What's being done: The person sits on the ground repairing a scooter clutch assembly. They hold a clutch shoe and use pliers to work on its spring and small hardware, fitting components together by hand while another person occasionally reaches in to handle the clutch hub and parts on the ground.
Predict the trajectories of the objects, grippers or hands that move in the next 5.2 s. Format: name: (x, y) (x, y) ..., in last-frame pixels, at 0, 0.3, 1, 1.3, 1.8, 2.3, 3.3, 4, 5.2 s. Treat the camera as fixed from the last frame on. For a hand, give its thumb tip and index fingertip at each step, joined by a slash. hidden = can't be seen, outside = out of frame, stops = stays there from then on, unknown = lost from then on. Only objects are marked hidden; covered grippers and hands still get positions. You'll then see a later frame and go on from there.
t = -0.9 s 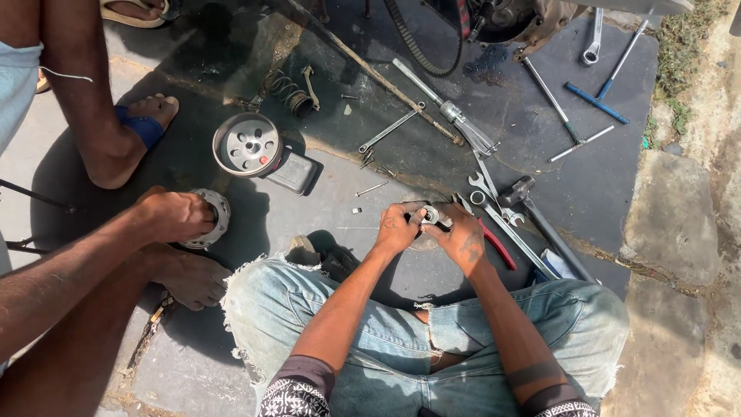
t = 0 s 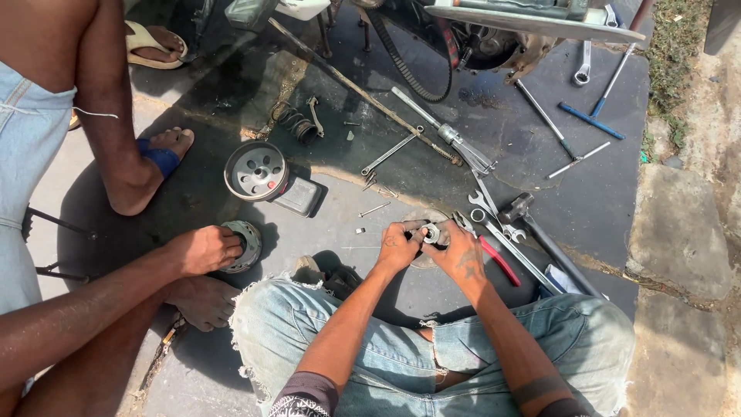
metal clutch pulley with central hub: (431, 233) (430, 233) (428, 233) (427, 233) (429, 230) (426, 230) (426, 229) (427, 236) (413, 242)
left hand: (424, 232)/(424, 225) (425, 229)/(425, 222) (420, 227)/(421, 224) (420, 229)/(419, 226) (420, 227)/(419, 224) (419, 226)/(420, 220) (421, 230)/(417, 222) (422, 233)/(423, 225) outside
right hand: (423, 247)/(439, 233) (425, 246)/(440, 232) (423, 246)/(429, 222) (420, 243)/(434, 226) (421, 244)/(430, 219) (420, 243)/(431, 219) (423, 247)/(436, 220) (422, 252)/(432, 228) (409, 254)/(419, 227)

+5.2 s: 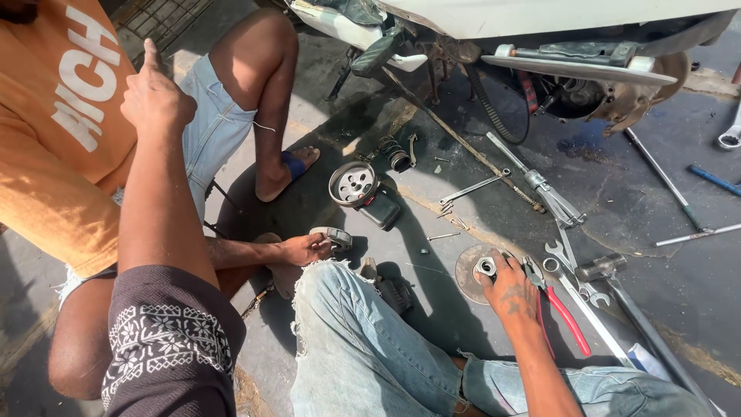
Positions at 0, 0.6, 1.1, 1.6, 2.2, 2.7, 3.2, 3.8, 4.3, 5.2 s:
metal clutch pulley with central hub: (485, 268) (492, 267) (495, 264) (497, 265) (500, 266) (503, 263) (502, 255) (508, 268) (516, 272) (514, 270)
left hand: (175, 108)/(143, 39) (450, 249)/(452, 222) (488, 258)/(489, 254) (492, 265)/(494, 255) (494, 265)/(496, 254) (497, 261)/(501, 253) (494, 255)/(498, 246) (500, 267)/(505, 255) (507, 266)/(510, 257) (508, 265)/(510, 257)
right hand: (478, 277)/(495, 255) (488, 279)/(501, 254) (488, 276)/(501, 254) (490, 278)/(503, 255) (494, 279)/(509, 261) (499, 276)/(520, 257) (497, 268)/(510, 250) (501, 279)/(517, 266) (510, 284)/(533, 277) (506, 286)/(520, 259)

